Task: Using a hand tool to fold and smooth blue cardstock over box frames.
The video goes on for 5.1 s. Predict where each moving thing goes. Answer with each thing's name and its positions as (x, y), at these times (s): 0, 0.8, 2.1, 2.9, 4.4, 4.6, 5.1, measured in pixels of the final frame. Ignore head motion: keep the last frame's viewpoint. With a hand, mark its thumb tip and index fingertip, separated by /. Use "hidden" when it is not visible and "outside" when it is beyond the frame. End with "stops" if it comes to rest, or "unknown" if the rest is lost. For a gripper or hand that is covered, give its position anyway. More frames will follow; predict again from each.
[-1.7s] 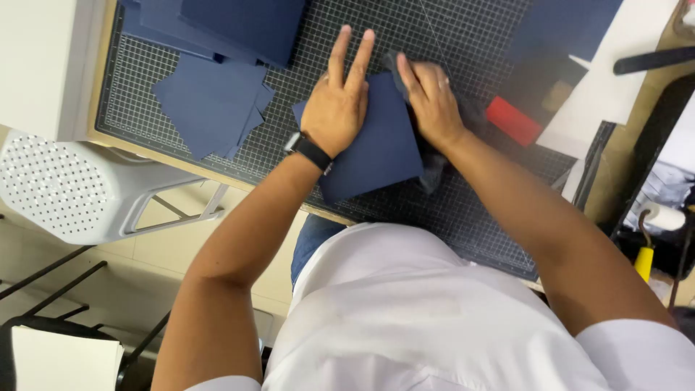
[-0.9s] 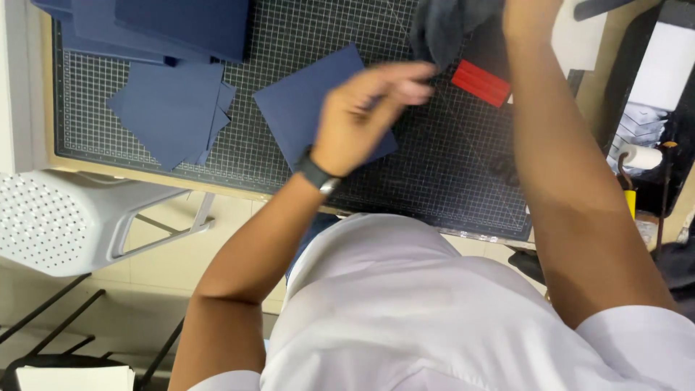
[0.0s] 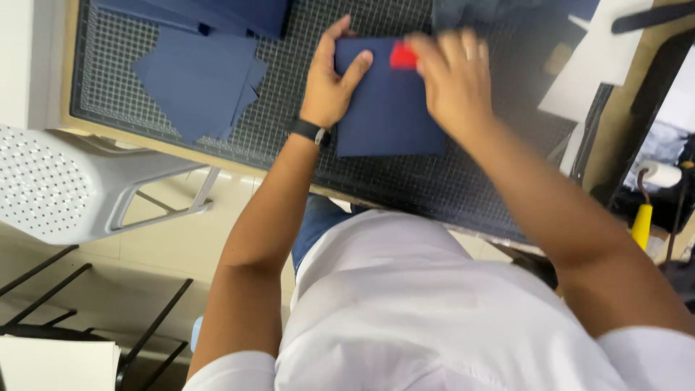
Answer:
red plastic scraper: (410, 55) (357, 63) (354, 118) (355, 107) (423, 145) (381, 144) (413, 145)
left hand: (367, 56)/(347, 19) (353, 43)/(360, 32) (353, 42)/(360, 30) (354, 42)/(362, 33) (368, 108)/(380, 92) stops
right hand: (423, 62)/(411, 39) (370, 64)/(363, 55) (380, 120)/(360, 110) (383, 114)/(362, 97) (424, 165)/(448, 134) (390, 165)/(401, 131) (417, 166)/(436, 135)

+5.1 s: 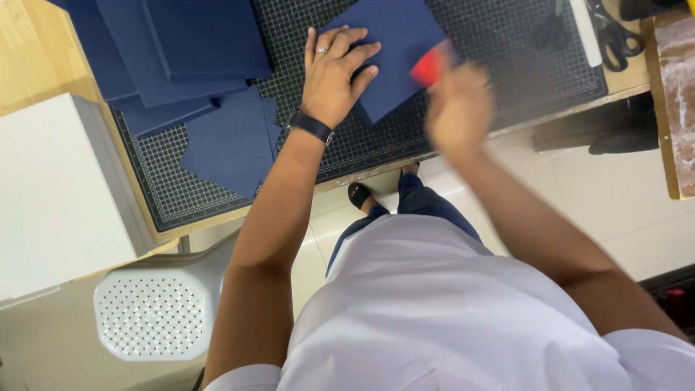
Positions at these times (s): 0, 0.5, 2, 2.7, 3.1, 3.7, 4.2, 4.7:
red plastic scraper: (430, 67) (409, 91) (407, 91) (377, 61) (377, 99) (343, 53) (363, 102) (385, 114)
left hand: (375, 67)/(377, 47) (376, 70)/(378, 50) (389, 79)/(395, 48) (362, 46)/(326, 5) (346, 40)/(322, 14) (328, 35)/(325, 29) (324, 30)/(323, 34) (317, 26)/(319, 28)
right hand: (445, 86)/(444, 45) (424, 106)/(415, 76) (416, 103)/(417, 76) (382, 51)/(375, 52) (411, 84)/(375, 88) (357, 36)/(342, 44) (391, 84)/(361, 89) (412, 94)/(383, 104)

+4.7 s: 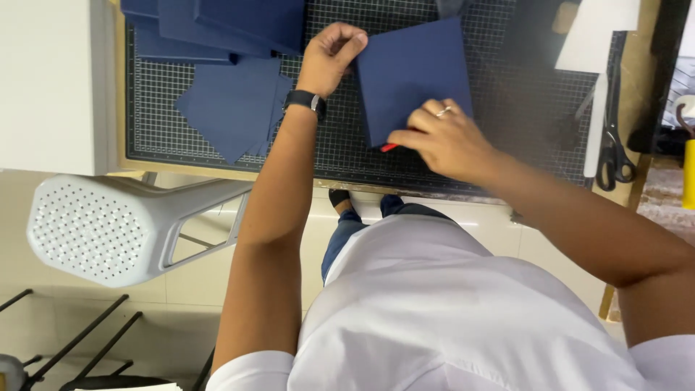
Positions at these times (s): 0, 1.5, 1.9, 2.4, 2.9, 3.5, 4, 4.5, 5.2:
red plastic scraper: (391, 147) (465, 22) (471, 69) (479, 51) (453, 44) (448, 9) (465, 35) (456, 25) (457, 56)
left hand: (364, 38)/(366, 40) (437, 61)/(433, 21) (437, 59)/(432, 20) (394, 150)/(414, 99) (434, 68)/(420, 27) (431, 65)/(418, 25) stops
right hand: (423, 140)/(393, 137) (475, 24)/(472, 14) (491, 66)/(480, 64) (479, 62)/(469, 48) (461, 45)/(445, 26) (452, 13)/(450, 0) (469, 39)/(455, 16) (465, 21)/(452, 14) (468, 51)/(450, 43)

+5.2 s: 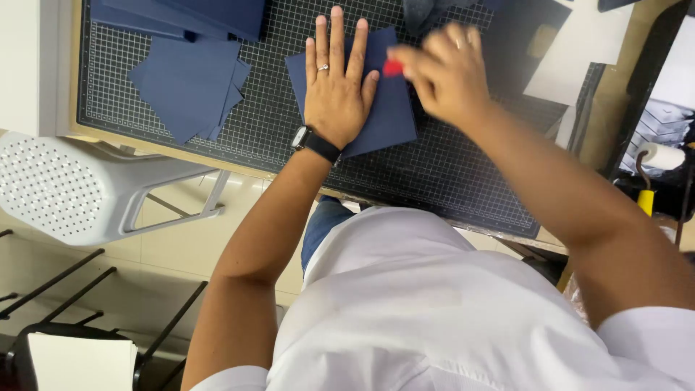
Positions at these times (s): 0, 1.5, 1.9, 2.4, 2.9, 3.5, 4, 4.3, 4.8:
red plastic scraper: (396, 67) (411, 142) (386, 45) (361, 120) (359, 153) (335, 150) (320, 150) (313, 151) (311, 153)
left hand: (378, 71)/(363, 23) (378, 71)/(367, 28) (377, 73)/(357, 24) (325, 75)/(279, 38) (319, 71)/(281, 37) (318, 70)/(297, 52) (317, 70)/(296, 58) stops
right hand: (407, 65)/(391, 52) (436, 130)/(411, 135) (405, 47)/(383, 35) (380, 114)/(359, 113) (385, 147)/(353, 151) (362, 148)/(333, 144) (349, 148)/(317, 146) (340, 150)/(309, 149) (340, 154)/(308, 150)

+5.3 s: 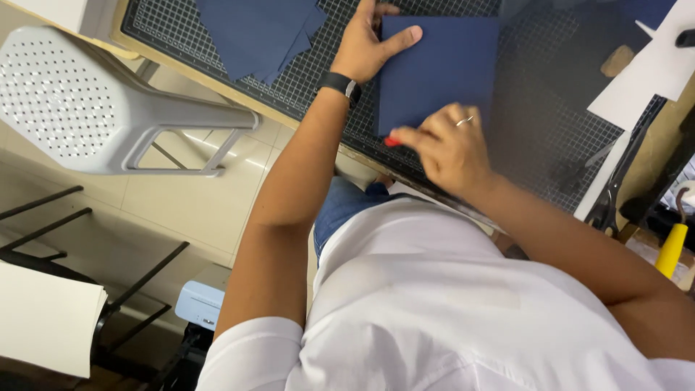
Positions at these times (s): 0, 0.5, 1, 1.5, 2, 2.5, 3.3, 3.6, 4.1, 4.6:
blue cardstock-covered box lid: (438, 76) (435, 75) (436, 74) (438, 78) (437, 80) (436, 81) (440, 84) (446, 83) (454, 87) (453, 86)
red plastic scraper: (394, 140) (399, 76) (406, 15) (402, 66) (401, 71) (388, 74) (407, 45) outside (415, 25) (498, 8)
left hand: (417, 33)/outside (396, 18)/outside (385, 14)/outside (389, 15)/outside (388, 17)/outside (373, 5)/outside (365, 13)/outside (404, 49)/(383, 1) (418, 86)/(397, 14) (417, 83)/(398, 15)
right hand: (418, 136)/(392, 135) (423, 76)/(401, 73) (437, 14)/(408, 11) (426, 65)/(405, 62) (432, 79)/(406, 62) (411, 72)/(393, 67) (430, 52)/(409, 39) outside (429, 42)/(423, 0) (498, 24)/outside

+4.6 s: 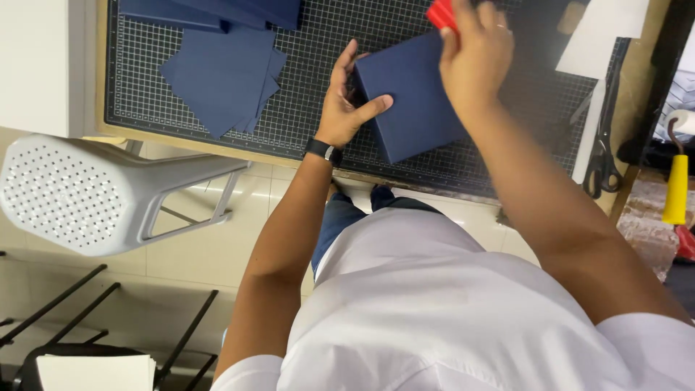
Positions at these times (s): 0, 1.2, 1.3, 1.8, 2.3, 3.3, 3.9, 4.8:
blue cardstock-covered box lid: (421, 93) (427, 97) (426, 98) (425, 97) (425, 94) (441, 97) stops
red plastic scraper: (442, 14) (395, 122) (452, 69) (390, 70) (407, 82) (444, 139) (433, 56) (430, 59)
left hand: (387, 100)/(352, 43) (374, 85)/(357, 46) (372, 86)/(356, 47) (374, 75)/(360, 41) (386, 77)/(364, 33) (398, 79)/(371, 38) stops
right hand: (446, 27)/outside (415, 130)/(393, 109) (473, 89)/(459, 58) (405, 63)/(389, 62) (427, 87)/(409, 80) (465, 132)/(442, 134) (445, 55)/(430, 47) (440, 59)/(428, 51)

